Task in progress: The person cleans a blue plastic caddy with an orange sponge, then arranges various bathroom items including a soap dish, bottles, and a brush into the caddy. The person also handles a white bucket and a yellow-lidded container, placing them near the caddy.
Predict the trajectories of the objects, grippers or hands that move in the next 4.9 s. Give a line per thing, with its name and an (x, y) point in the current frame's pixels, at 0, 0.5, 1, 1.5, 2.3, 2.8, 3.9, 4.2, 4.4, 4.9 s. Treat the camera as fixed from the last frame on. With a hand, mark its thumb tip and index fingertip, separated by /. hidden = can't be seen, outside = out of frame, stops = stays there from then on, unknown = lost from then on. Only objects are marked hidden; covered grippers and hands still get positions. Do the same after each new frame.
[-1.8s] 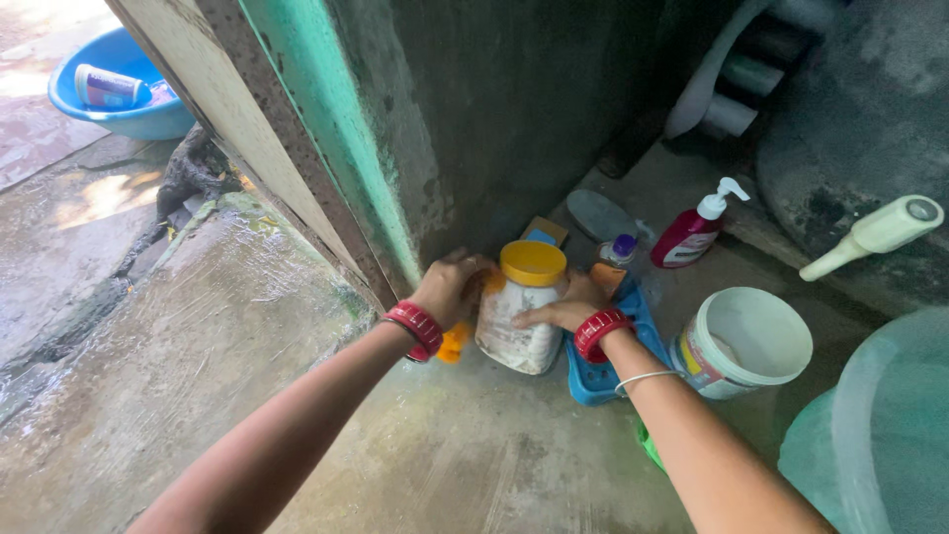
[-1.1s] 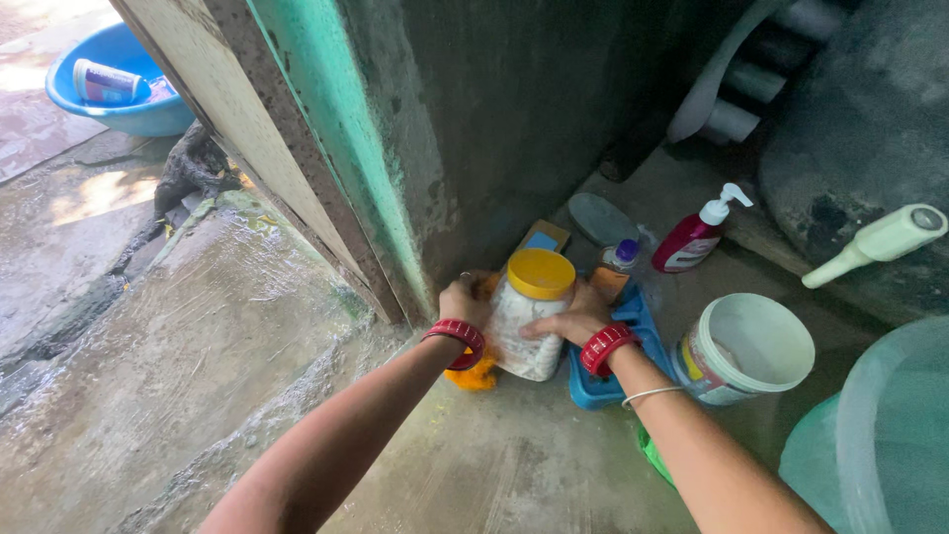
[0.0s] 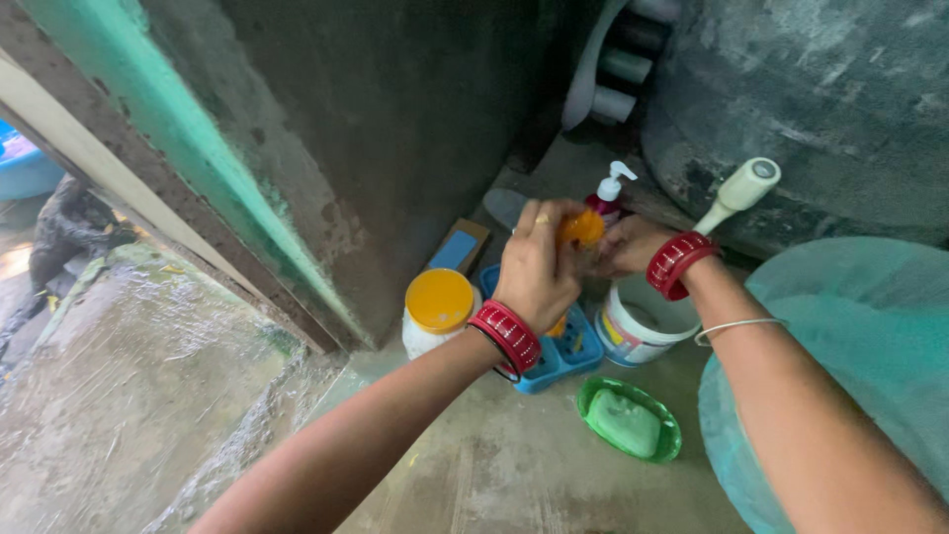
orange mesh scrubber: (580, 234) (582, 287) (540, 320) stops
small white bucket: (647, 319) (661, 315) (771, 291) outside outside outside outside outside outside outside
left hand: (561, 246)/(573, 207) (579, 306)/(579, 265) (757, 291)/(718, 158) outside outside outside outside outside outside (900, 489)/(903, 417)
right hand: (586, 274)/(592, 271) (620, 306)/(638, 300) (752, 262)/(723, 232) outside outside outside outside outside outside outside

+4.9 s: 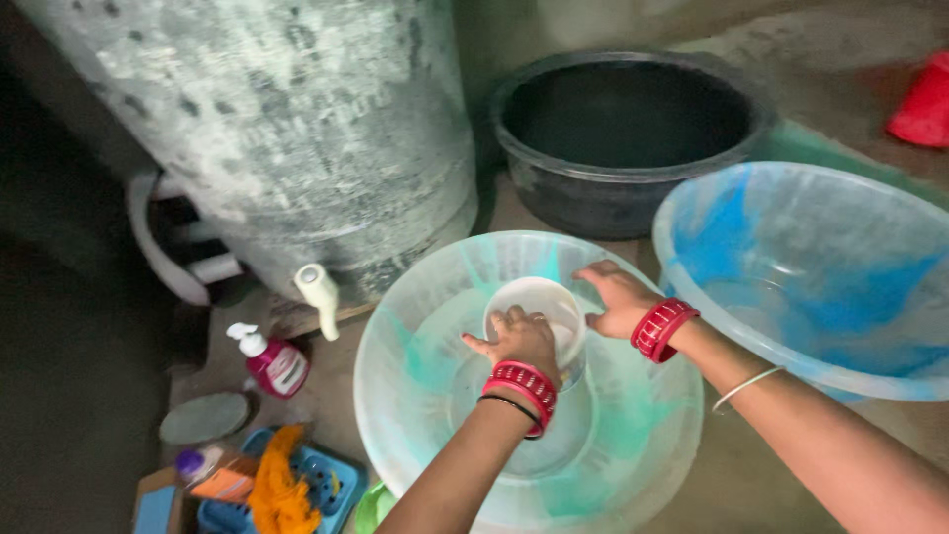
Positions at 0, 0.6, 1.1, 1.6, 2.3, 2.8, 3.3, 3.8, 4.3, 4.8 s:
orange mesh scrubber: (280, 484) (280, 484) (280, 484) (280, 484) (280, 484) (280, 484) (280, 484) (280, 484) (288, 505) (294, 519)
small white bucket: (535, 323) (507, 382) (499, 373) (492, 358) (300, 369) outside outside outside outside outside
left hand: (562, 374)/(533, 327) (503, 394)/(471, 354) (512, 410)/(478, 367) (505, 355)/(488, 351) (274, 384)/(246, 367) outside outside outside outside outside
right hand: (584, 322)/(577, 271) (524, 403)/(497, 338) (536, 407)/(519, 345) (524, 392)/(496, 333) (364, 305)/(322, 282) outside/(131, 525) outside (227, 491)/(237, 484) (271, 470)/(283, 470) (324, 511)/(303, 478)

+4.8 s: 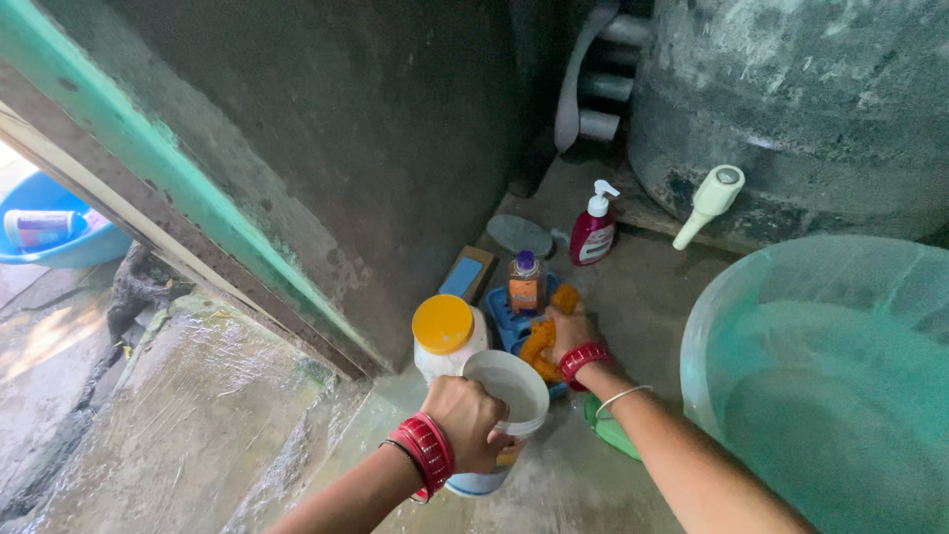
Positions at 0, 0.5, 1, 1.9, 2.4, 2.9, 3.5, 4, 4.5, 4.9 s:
white jar with yellow lid: (448, 335) (448, 335) (448, 335) (421, 357) (428, 374) (435, 358) (443, 355) (446, 364) stops
orange mesh scrubber: (546, 338) (645, 298) stops
small white bucket: (497, 415) (496, 418) (511, 442) (525, 451) stops
small bottle with purple cap: (525, 283) (525, 283) (521, 251) (461, 305) (486, 324) stops
grey oval scrub brush: (520, 236) (520, 236) (520, 236) (520, 236) (520, 236) (520, 236) (518, 227) (509, 220) (532, 247) (530, 238)
left hand: (503, 441)/(487, 424) (495, 449)/(482, 431) (480, 498)/(472, 478) (429, 367)/(406, 309) (468, 373)/(462, 303) (466, 350)/(469, 295) (470, 336)/(472, 310) (471, 341)/(471, 314) (470, 344)/(471, 312) (473, 337)/(477, 309)
right hand: (547, 350)/(549, 315) (525, 298)/(548, 239) (510, 250)/(533, 231) (448, 310)/(462, 288) (509, 342)/(513, 303) (543, 278)/(559, 259) (540, 261)/(551, 230) (533, 271)/(535, 231) (566, 291)/(572, 284) (495, 291)/(499, 303)

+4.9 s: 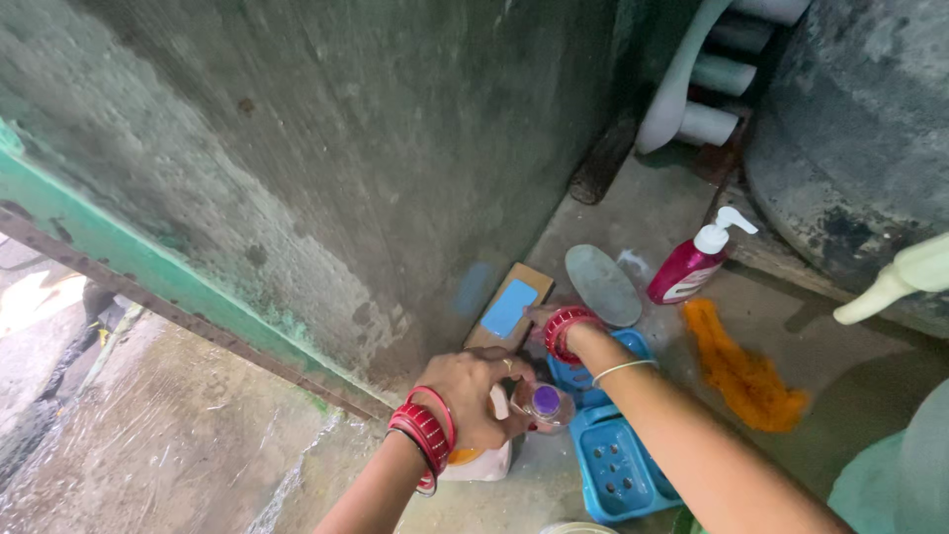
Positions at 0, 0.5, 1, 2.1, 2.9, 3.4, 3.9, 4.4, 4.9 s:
white jar with yellow lid: (480, 442) (480, 444) (470, 438) (483, 441) (476, 453) (454, 427) stops
blue plastic caddy: (614, 438) (614, 438) (614, 438) (614, 438) (614, 438) (617, 420) (612, 414) stops
wooden brush with blue patch: (510, 309) (529, 307) (682, 352) hidden (735, 463) (794, 490) (863, 515) outside outside
left hand: (521, 426)/(527, 380) (518, 415)/(531, 375) (515, 406)/(524, 374) (519, 409)/(528, 374) (531, 429)/(534, 372) (615, 417)/(631, 362) (598, 388)/(604, 377) (595, 390)/(596, 388) (595, 390)/(607, 383)
right hand: (527, 308)/(529, 321) (546, 300)/(547, 301) (663, 343)/(657, 339) (577, 305)/(601, 261) (663, 438)/(713, 375) (672, 424)/(694, 399) (733, 399)/(762, 378) (584, 306)/(618, 268) (611, 313)/(632, 292)

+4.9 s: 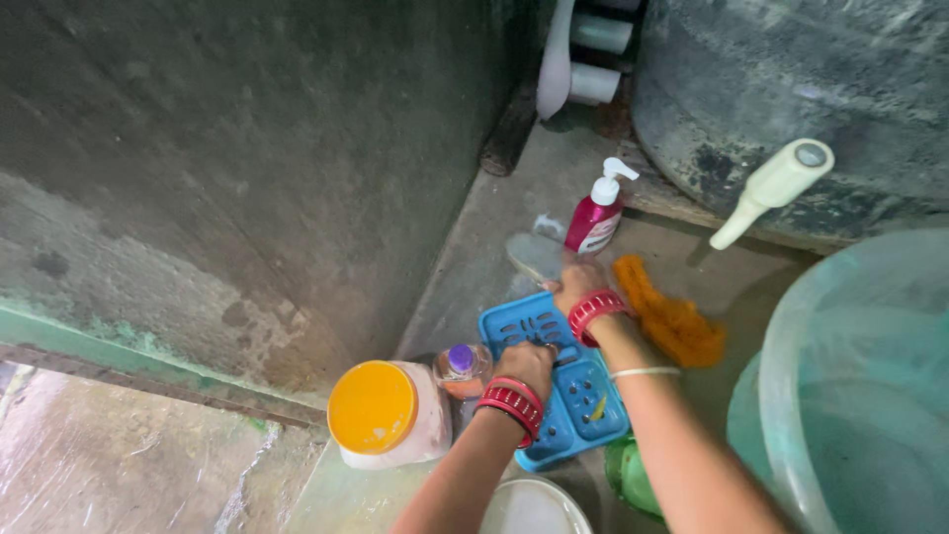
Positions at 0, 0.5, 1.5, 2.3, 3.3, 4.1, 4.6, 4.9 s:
blue plastic caddy: (555, 380) (557, 373) (550, 370) (474, 311) (474, 329) stops
small bottle with purple cap: (463, 371) (463, 371) hidden hidden (450, 256) (461, 264) (467, 268) (471, 269)
magenta pump bottle: (596, 217) (596, 217) (596, 217) (596, 217) (596, 217) (621, 216) stops
grey oval scrub brush: (541, 261) (611, 285) (621, 310) stops
left hand: (539, 359)/(551, 350) (542, 351)/(552, 342) (473, 391)/(476, 358) (494, 444)/(486, 434) (448, 232)/(408, 199) (461, 241)/(442, 200) (458, 273)/(469, 248) (461, 258)/(466, 246)
right hand: (547, 282)/(564, 258) (632, 296)/(627, 264) (570, 344)/(569, 332) (499, 298)/(509, 286) (552, 266)/(586, 238) (595, 238)/(639, 194) (599, 239)/(634, 198) (589, 241)/(633, 203)

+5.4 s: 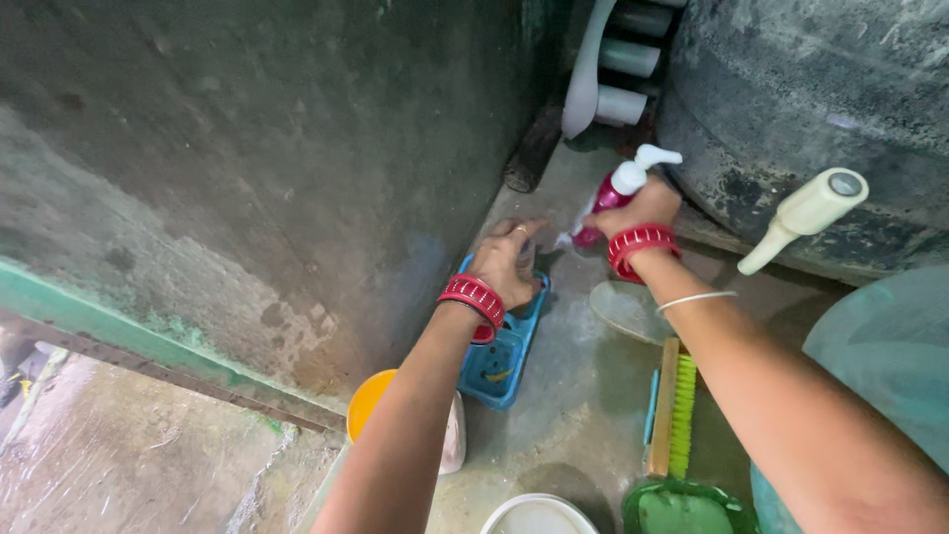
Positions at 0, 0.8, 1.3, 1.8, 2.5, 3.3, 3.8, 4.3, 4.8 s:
blue plastic caddy: (498, 338) (498, 338) (498, 338) (498, 338) (498, 338) (483, 327) (480, 323) (492, 324) (481, 315)
magenta pump bottle: (612, 200) (457, 201) (483, 236) (478, 244) (480, 248) (482, 259) stops
wooden brush with blue patch: (670, 406) hidden hidden hidden hidden (667, 358) (608, 369) (558, 365) (555, 377)
grey oval scrub brush: (629, 310) (629, 310) (629, 310) (629, 310) (629, 310) (629, 310) (629, 310) (629, 310) (652, 347)
left hand: (538, 283)/(542, 218) (475, 230)/(441, 189) (493, 263)/(467, 229) (496, 269)/(461, 238) (490, 270)/(449, 258) (579, 360)/(573, 341) (540, 352)/(518, 342) (528, 350)/(516, 337) (534, 356)/(525, 338)
right hand: (583, 214)/(622, 184) (512, 262)/(519, 186) (502, 284)/(521, 230) (501, 287)/(530, 230) (552, 293)/(567, 258) (625, 394)/(649, 388) (608, 353)/(622, 364) (571, 357)/(572, 351) (593, 335)/(635, 297)

